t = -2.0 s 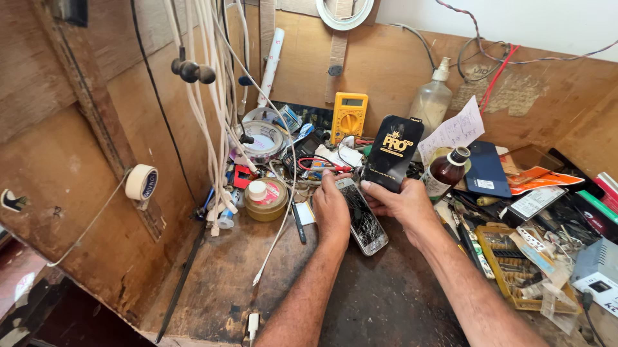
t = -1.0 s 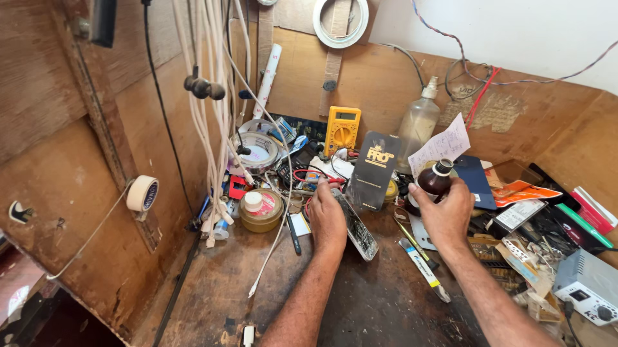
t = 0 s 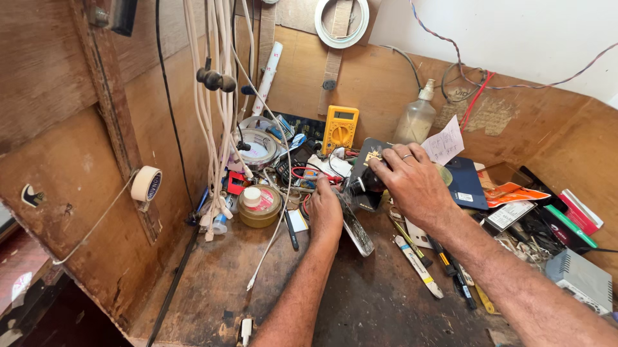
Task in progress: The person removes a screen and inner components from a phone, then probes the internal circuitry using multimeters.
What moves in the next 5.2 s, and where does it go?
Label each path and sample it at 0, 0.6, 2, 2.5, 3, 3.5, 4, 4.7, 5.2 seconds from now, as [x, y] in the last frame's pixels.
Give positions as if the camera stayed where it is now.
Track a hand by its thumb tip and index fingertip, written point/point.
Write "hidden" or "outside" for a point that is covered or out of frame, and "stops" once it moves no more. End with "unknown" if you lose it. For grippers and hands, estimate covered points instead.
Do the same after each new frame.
black card with gold PRO logo: [368, 172] [366, 173] [366, 175] [367, 173] [370, 168] [357, 156] [357, 159] [348, 155] [356, 161]
brown bottle with white label: [377, 178] [376, 177] [373, 174] [372, 173] [431, 184] [426, 195] [427, 193] [428, 191] [433, 188]
left hand: [319, 176]/[336, 188] [318, 175]/[337, 189] [316, 175]/[338, 190] [316, 176]/[338, 190] [311, 180]/[338, 189] [307, 180]/[330, 179] [305, 187]/[326, 184] [302, 188]/[325, 183] [307, 188]/[332, 188]
right hand: [392, 183]/[374, 161] [386, 176]/[373, 159] [385, 175]/[372, 157] [385, 173]/[372, 155] [417, 186]/[436, 177] [410, 199]/[437, 188] [408, 208]/[439, 193] [406, 208]/[446, 189] [365, 188]/[379, 177]

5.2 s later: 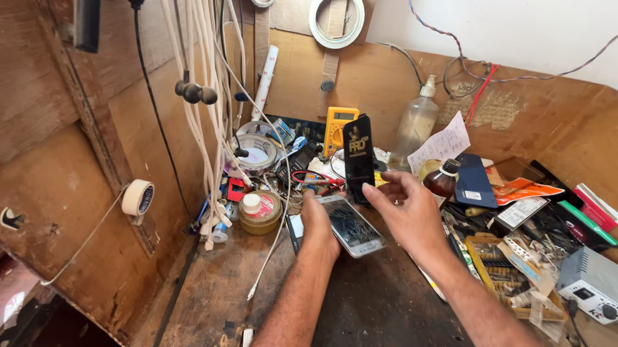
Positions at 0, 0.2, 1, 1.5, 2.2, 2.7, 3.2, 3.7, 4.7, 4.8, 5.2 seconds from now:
white phone with cracked screen: [351, 226] [352, 228] [356, 234] stops
black card with gold PRO logo: [358, 159] [371, 163] [393, 170] [397, 174] [397, 175] [392, 172] [397, 174] [397, 186] [401, 169] [401, 163] [372, 186]
left hand: [309, 189]/[335, 188] [315, 187]/[338, 186] [324, 189]/[354, 191] [324, 189]/[352, 194] [327, 192]/[352, 198] [328, 192]/[353, 197] [324, 191]/[351, 197] [325, 189]/[355, 194] stops
right hand: [366, 188]/[381, 175] [363, 186]/[368, 192] [365, 207]/[371, 212] [364, 207]/[369, 209] [364, 206]/[367, 208] [363, 204]/[367, 209] [363, 203]/[366, 204] [368, 207]/[370, 204] [371, 201]/[375, 202] [375, 193]/[378, 192] [450, 222]/[451, 221]

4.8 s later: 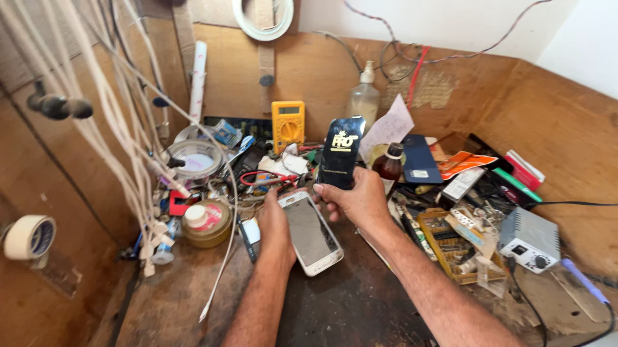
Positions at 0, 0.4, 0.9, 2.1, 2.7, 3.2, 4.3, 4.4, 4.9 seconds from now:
black card with gold PRO logo: [340, 154] [318, 181] [317, 182] [318, 179] stops
flat metal pry tool with white, blue and yellow handle: [382, 256] [382, 256] [364, 235] [342, 215] [313, 204] stops
right hand: [319, 188]/[323, 186] [395, 205]/[396, 203] [360, 244]/[379, 239] [344, 209]/[344, 204] [309, 202]/[314, 191] stops

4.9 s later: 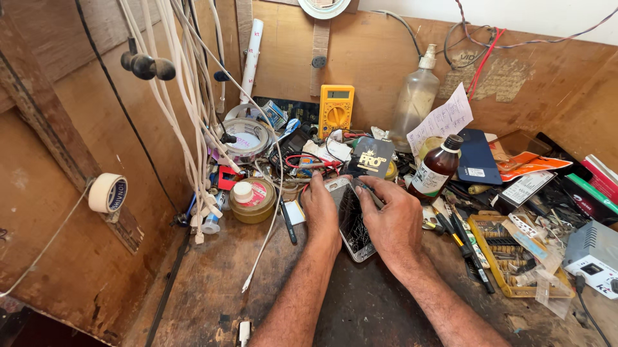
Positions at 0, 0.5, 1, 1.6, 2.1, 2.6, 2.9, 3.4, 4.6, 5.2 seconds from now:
left hand: [316, 173]/[346, 174] [315, 174]/[346, 177] [315, 174]/[342, 179] [318, 174]/[345, 179] [318, 173]/[342, 180] [317, 172]/[338, 182] [318, 173]/[337, 186] [318, 174]/[338, 189] [319, 172]/[350, 179] [319, 171]/[351, 177]

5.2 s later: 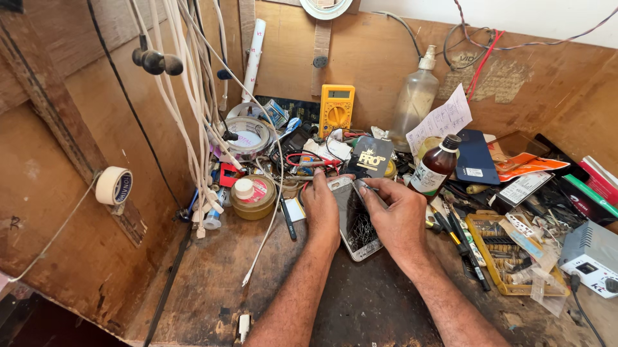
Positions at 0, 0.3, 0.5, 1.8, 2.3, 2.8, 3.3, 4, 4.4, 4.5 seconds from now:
white phone with cracked screen: [354, 219] [354, 219] [353, 220] [354, 221] [355, 219] [354, 218] [355, 220] [354, 220] [349, 214] [344, 210]
flat metal pry tool with white, blue and yellow handle: [370, 190] [372, 195] [372, 197] [370, 196] [368, 191] [392, 186] [383, 185] [378, 191] [382, 192] [382, 193]
left hand: [318, 170]/[350, 176] [318, 170]/[350, 177] [317, 171]/[349, 178] [317, 170]/[352, 178] [318, 170]/[350, 177] [318, 168]/[351, 178] [312, 166]/[347, 177] [315, 163]/[355, 175] [306, 163]/[345, 169] [297, 165]/[336, 166]
right hand: [364, 192]/[367, 182] [363, 191]/[365, 181] [363, 191]/[364, 184] [366, 192]/[364, 190] [365, 189]/[365, 186] [374, 183]/[375, 186] [364, 181]/[367, 187] [361, 189]/[363, 197] [363, 190]/[363, 197] [365, 191]/[365, 203]

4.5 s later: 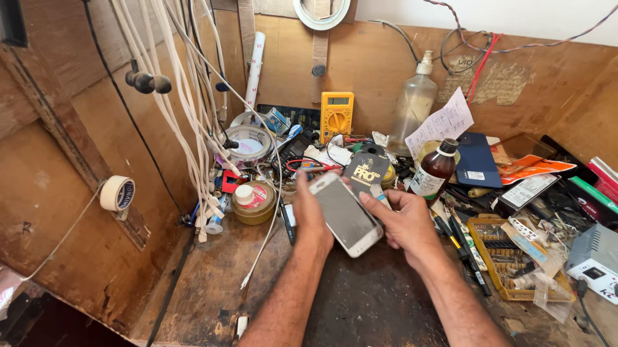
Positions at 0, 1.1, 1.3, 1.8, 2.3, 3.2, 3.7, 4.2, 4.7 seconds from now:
white phone with cracked screen: [345, 215] [367, 164] [350, 160] [362, 170] [360, 173] [338, 171] [326, 164] [345, 163] [355, 175]
black card with gold PRO logo: [365, 173] [360, 199] [356, 211] [353, 215] [350, 215] [365, 182] [351, 182] [344, 210] [339, 152]
flat metal pry tool with white, blue and yellow handle: [381, 199] [417, 201] [414, 190] [410, 190] [405, 189] [387, 211] [354, 220] [346, 216] [373, 237]
left hand: [298, 172]/[337, 172] [346, 178]/[346, 170] [349, 174]/[352, 170] [359, 181]/[362, 175] [344, 172]/[350, 163] [348, 191]/[327, 149] [332, 174]/[319, 153] [340, 172]/[327, 156] [341, 173]/[341, 159]
right hand: [364, 197]/[365, 208] [416, 173]/[399, 192] [397, 180]/[393, 192] [387, 188]/[389, 191] [384, 189]/[386, 195] [382, 207]/[385, 198] [364, 224]/[362, 207] [355, 224]/[359, 209] [387, 197]/[389, 190]

